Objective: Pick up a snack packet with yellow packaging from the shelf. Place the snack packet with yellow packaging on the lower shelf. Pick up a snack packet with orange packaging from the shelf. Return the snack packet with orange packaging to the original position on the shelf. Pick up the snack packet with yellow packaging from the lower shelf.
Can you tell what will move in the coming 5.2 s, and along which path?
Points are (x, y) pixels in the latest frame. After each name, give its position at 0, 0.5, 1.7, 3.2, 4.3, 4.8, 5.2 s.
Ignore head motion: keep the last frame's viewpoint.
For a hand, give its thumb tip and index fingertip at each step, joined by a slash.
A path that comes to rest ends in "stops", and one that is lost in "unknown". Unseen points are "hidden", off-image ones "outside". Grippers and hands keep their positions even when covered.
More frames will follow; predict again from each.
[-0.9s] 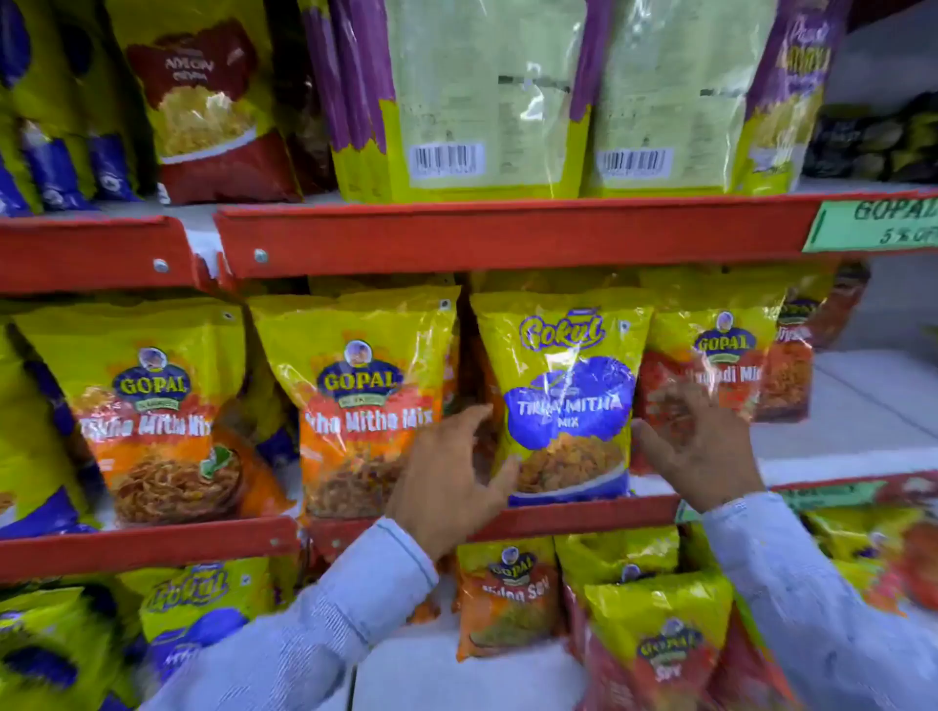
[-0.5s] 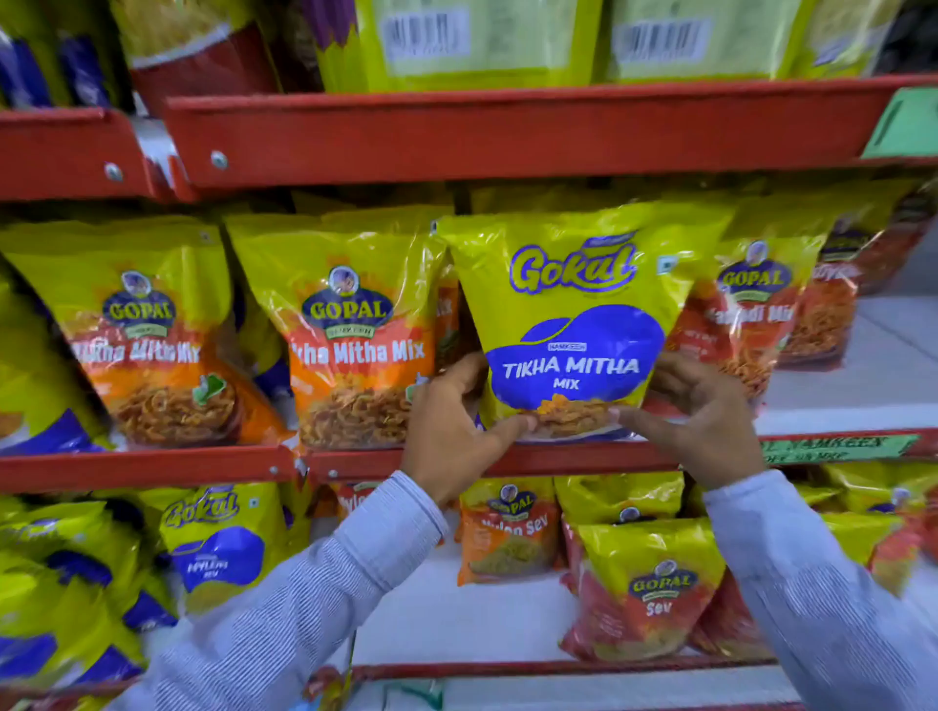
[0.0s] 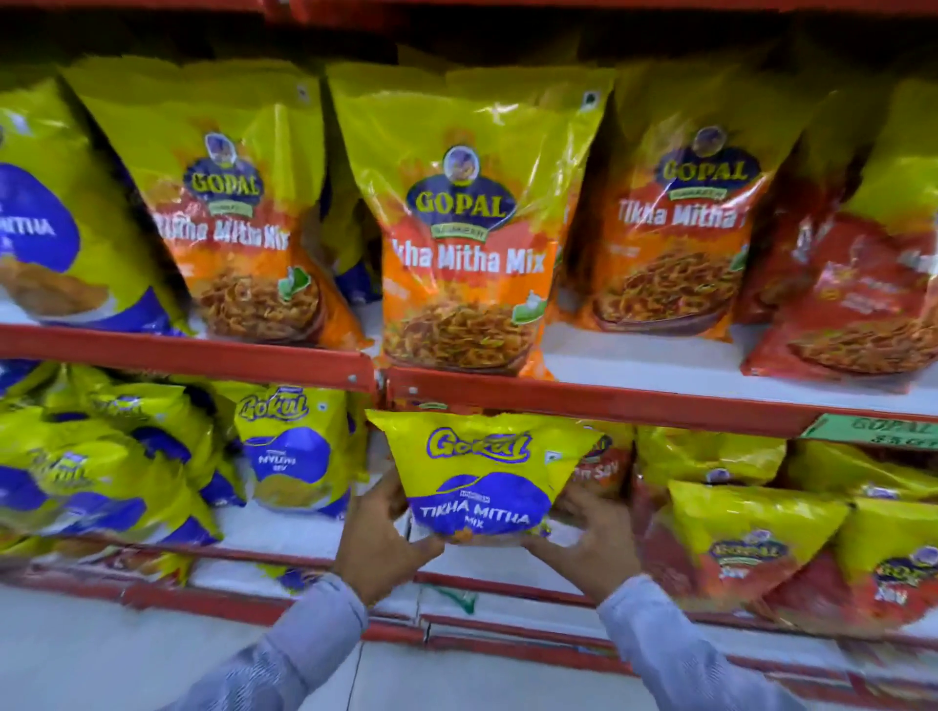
yellow and blue Gokul Tikha Mitha Mix packet: (478, 481) (456, 468) (461, 470) (461, 470) (461, 470) (461, 470) (457, 479)
orange and yellow Gopal Tikha Mitha Mix packet: (227, 210) (227, 210) (220, 220) (718, 263) stops
left hand: (450, 537)/(438, 483) (409, 493)/(392, 445) (183, 327)/(143, 264) (670, 171)/(695, 107) (652, 284)/(676, 208) (427, 513)/(406, 482) (425, 531)/(422, 485)
right hand: (518, 535)/(526, 497) (490, 507)/(498, 467) (262, 338)/(281, 251) (937, 153)/outside (772, 262)/(848, 167) (508, 521)/(508, 483) (494, 530)/(486, 490)

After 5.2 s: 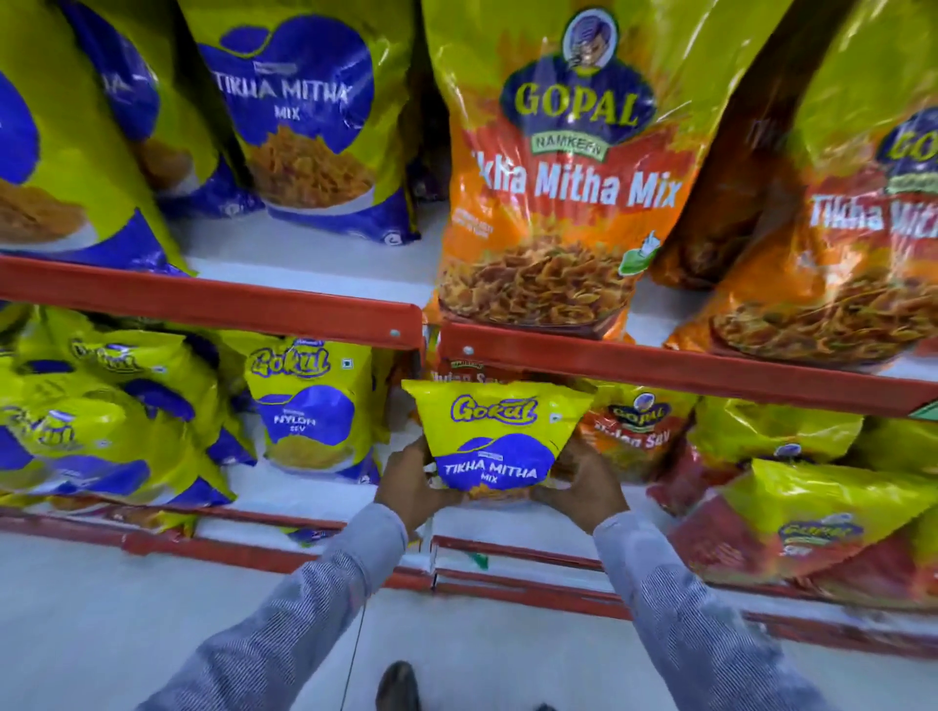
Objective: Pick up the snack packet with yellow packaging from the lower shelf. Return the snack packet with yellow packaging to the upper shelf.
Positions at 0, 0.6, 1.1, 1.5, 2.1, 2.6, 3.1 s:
yellow and blue Gokul Tikha Mitha Mix packet: (494, 443) (314, 260) (254, 115) (180, 84) (181, 91) (166, 71) (166, 71)
left hand: (464, 499)/(459, 450) (257, 385)/(241, 304) (192, 178)/(208, 148) (84, 65)/outside outside (222, 142)/(199, 40) (380, 191)/(363, 64)
right hand: (537, 499)/(531, 458) (395, 372)/(418, 280) (312, 195)/(318, 151) (285, 76)/outside outside (319, 139)/(300, 3) (543, 135)/outside

